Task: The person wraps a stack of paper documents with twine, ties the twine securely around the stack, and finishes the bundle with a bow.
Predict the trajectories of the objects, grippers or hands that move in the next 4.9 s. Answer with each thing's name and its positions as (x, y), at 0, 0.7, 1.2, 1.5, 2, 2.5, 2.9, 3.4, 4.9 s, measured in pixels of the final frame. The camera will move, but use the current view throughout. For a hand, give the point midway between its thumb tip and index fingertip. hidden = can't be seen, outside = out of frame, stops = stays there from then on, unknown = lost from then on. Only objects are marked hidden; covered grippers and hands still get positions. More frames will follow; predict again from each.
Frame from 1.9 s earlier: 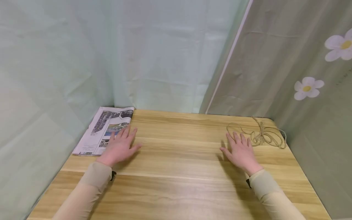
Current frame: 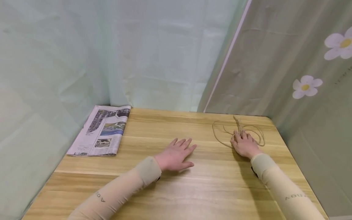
brown jute twine: (238, 131) (201, 145) (195, 150) (196, 152) (197, 153) (194, 156) (197, 155) (193, 155) (189, 162)
left hand: (189, 155) (181, 149) (167, 152) (167, 149) (181, 160) (165, 153) (145, 136) (134, 138) (140, 163)
right hand: (228, 135) (191, 151) (192, 148) (201, 145) (201, 145) (207, 149) (226, 140) (258, 133) (220, 158)

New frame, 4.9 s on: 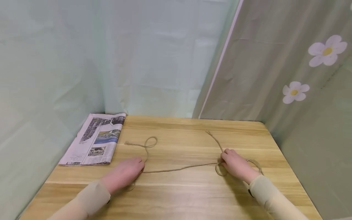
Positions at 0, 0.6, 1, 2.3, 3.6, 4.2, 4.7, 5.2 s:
brown jute twine: (184, 167) (183, 166) (185, 166) (186, 160) (183, 172) stops
left hand: (135, 170) (117, 169) (117, 167) (129, 172) (112, 174) (101, 173) (100, 170) (94, 170)
right hand: (216, 163) (233, 168) (235, 167) (236, 157) (241, 172) (248, 172) (254, 170) (254, 171)

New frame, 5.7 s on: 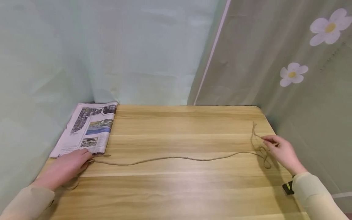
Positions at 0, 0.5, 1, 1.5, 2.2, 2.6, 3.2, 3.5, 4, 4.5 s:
brown jute twine: (180, 158) (177, 157) (176, 158) (175, 159) (169, 158) stops
stack of folded newspapers: (86, 129) (86, 129) (86, 129) (86, 129) (86, 129) (86, 129) (88, 129) (89, 129) (103, 127) (120, 126)
left hand: (84, 163) (85, 163) (81, 162) (79, 163) (74, 150) (90, 136) (83, 131) (81, 135) (97, 136) (117, 136)
right hand: (258, 140) (247, 146) (250, 157) (249, 159) (240, 146) (211, 143) (164, 148) (156, 150) (163, 148) (170, 145)

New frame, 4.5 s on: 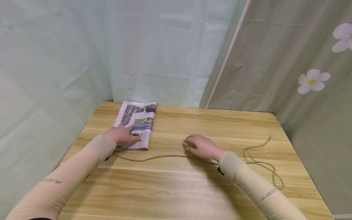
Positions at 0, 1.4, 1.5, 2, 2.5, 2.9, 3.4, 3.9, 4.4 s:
stack of folded newspapers: (134, 124) (162, 127) (163, 127) (165, 127) (168, 126) (168, 124) (176, 129) (185, 157) (185, 163)
left hand: (130, 132) (139, 130) (140, 132) (142, 132) (143, 129) (147, 127) (154, 132) (161, 159) (163, 165)
right hand: (179, 145) (185, 135) (183, 134) (179, 131) (174, 132) (176, 129) (186, 139) (197, 166) (198, 173)

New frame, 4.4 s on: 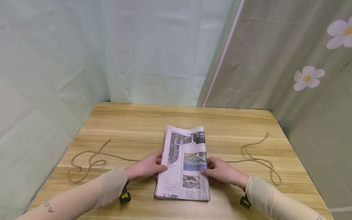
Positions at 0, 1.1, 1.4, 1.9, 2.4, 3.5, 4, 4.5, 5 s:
brown jute twine: (231, 162) (231, 162) (231, 162) (231, 162) (231, 162) (231, 162) (149, 145) (148, 145) (145, 144)
stack of folded newspapers: (184, 161) (184, 162) (185, 162) (184, 161) (184, 147) stops
left hand: (161, 164) (156, 160) (161, 168) (160, 170) (161, 155) (109, 138) (95, 150) (97, 144) (127, 125)
right hand: (197, 172) (201, 168) (198, 170) (196, 175) (195, 159) (187, 149) (166, 158) (171, 157) (183, 142)

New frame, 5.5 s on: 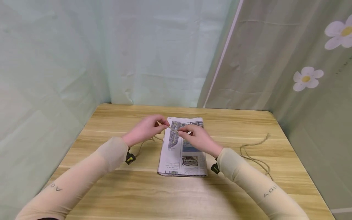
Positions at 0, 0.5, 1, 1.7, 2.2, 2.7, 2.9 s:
brown jute twine: (157, 137) (167, 124) (165, 124) (171, 120) (174, 120) (170, 125) (172, 125)
left hand: (161, 127) (157, 129) (141, 130) (130, 121) (135, 115) (152, 110) (156, 112)
right hand: (172, 132) (192, 119) (228, 114) (254, 116) (255, 120) (239, 122) (232, 133)

